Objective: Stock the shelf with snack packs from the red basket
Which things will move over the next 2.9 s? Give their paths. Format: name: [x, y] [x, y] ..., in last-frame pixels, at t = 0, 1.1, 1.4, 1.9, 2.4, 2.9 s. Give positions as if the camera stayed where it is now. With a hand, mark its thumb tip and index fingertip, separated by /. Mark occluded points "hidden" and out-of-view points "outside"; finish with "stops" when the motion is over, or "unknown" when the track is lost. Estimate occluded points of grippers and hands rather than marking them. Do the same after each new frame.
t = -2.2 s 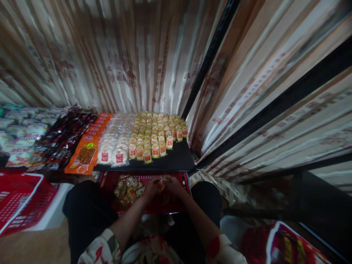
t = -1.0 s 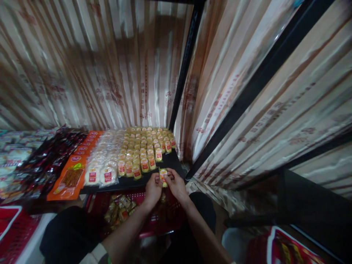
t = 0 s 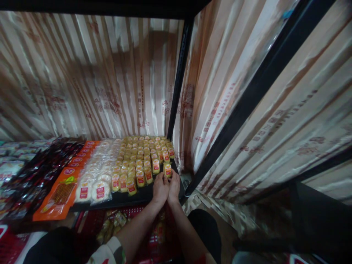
small yellow snack pack with red label: [167, 170] [163, 162] stops
left hand: [165, 177]/[165, 173] [163, 175]/[163, 169] [163, 175]/[164, 170] [163, 177]/[164, 170] [163, 178]/[164, 171] [162, 184]/[164, 179]
right hand: [169, 178]/[170, 170] [165, 169]/[166, 164] [164, 168]/[164, 165] [165, 168]/[163, 164] [166, 169]/[163, 165] [167, 179]/[163, 174]

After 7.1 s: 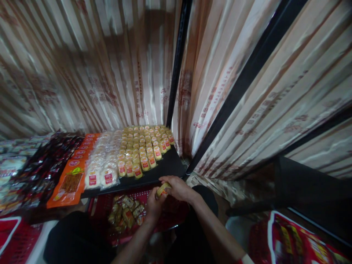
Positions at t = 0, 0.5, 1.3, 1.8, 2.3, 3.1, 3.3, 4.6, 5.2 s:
small yellow snack pack with red label: [163, 190] [163, 174] [169, 161] [170, 158] [166, 156] [159, 156] stops
left hand: [165, 193]/[164, 191] [166, 178]/[164, 177] [169, 167]/[169, 163] [168, 161]/[171, 160] [165, 160]/[165, 157] [161, 165]/[161, 158] [160, 165]/[160, 158] [159, 167]/[160, 163] [161, 168]/[162, 165]
right hand: [167, 190]/[158, 180] [167, 175]/[167, 164] [174, 165]/[172, 159] unknown

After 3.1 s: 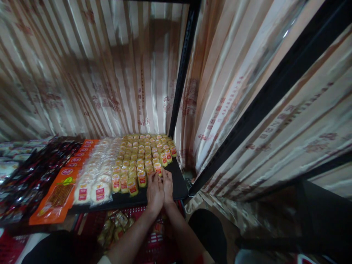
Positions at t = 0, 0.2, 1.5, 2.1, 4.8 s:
left hand: [159, 181]/[160, 174] [159, 181]/[159, 173] [157, 185]/[158, 179] [159, 187]/[161, 181] unknown
right hand: [163, 175]/[160, 169] [160, 177]/[159, 168] [161, 181]/[159, 169] [163, 183]/[163, 171] unknown

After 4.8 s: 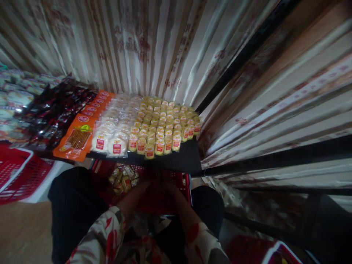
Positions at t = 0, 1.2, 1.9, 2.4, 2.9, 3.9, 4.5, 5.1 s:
small yellow snack pack with red label: hidden [162, 178] [166, 167] [168, 164] [172, 160] [180, 149] [180, 144] [178, 142]

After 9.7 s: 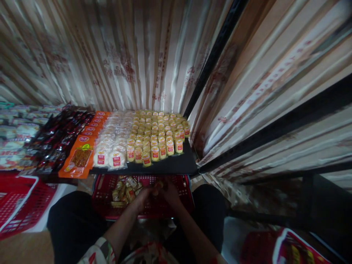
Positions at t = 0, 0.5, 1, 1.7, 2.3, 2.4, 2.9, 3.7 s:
small yellow snack pack with red label: [157, 188] [159, 189] [169, 178] [187, 140] [188, 138] [188, 138] [189, 137] hidden
right hand: [160, 187]/[162, 177] [160, 193]/[157, 184] [170, 183]/[171, 173] [176, 157]/[179, 147] [176, 157]/[178, 147] [176, 158]/[178, 147] [181, 151]/[185, 144] [179, 151]/[184, 143]

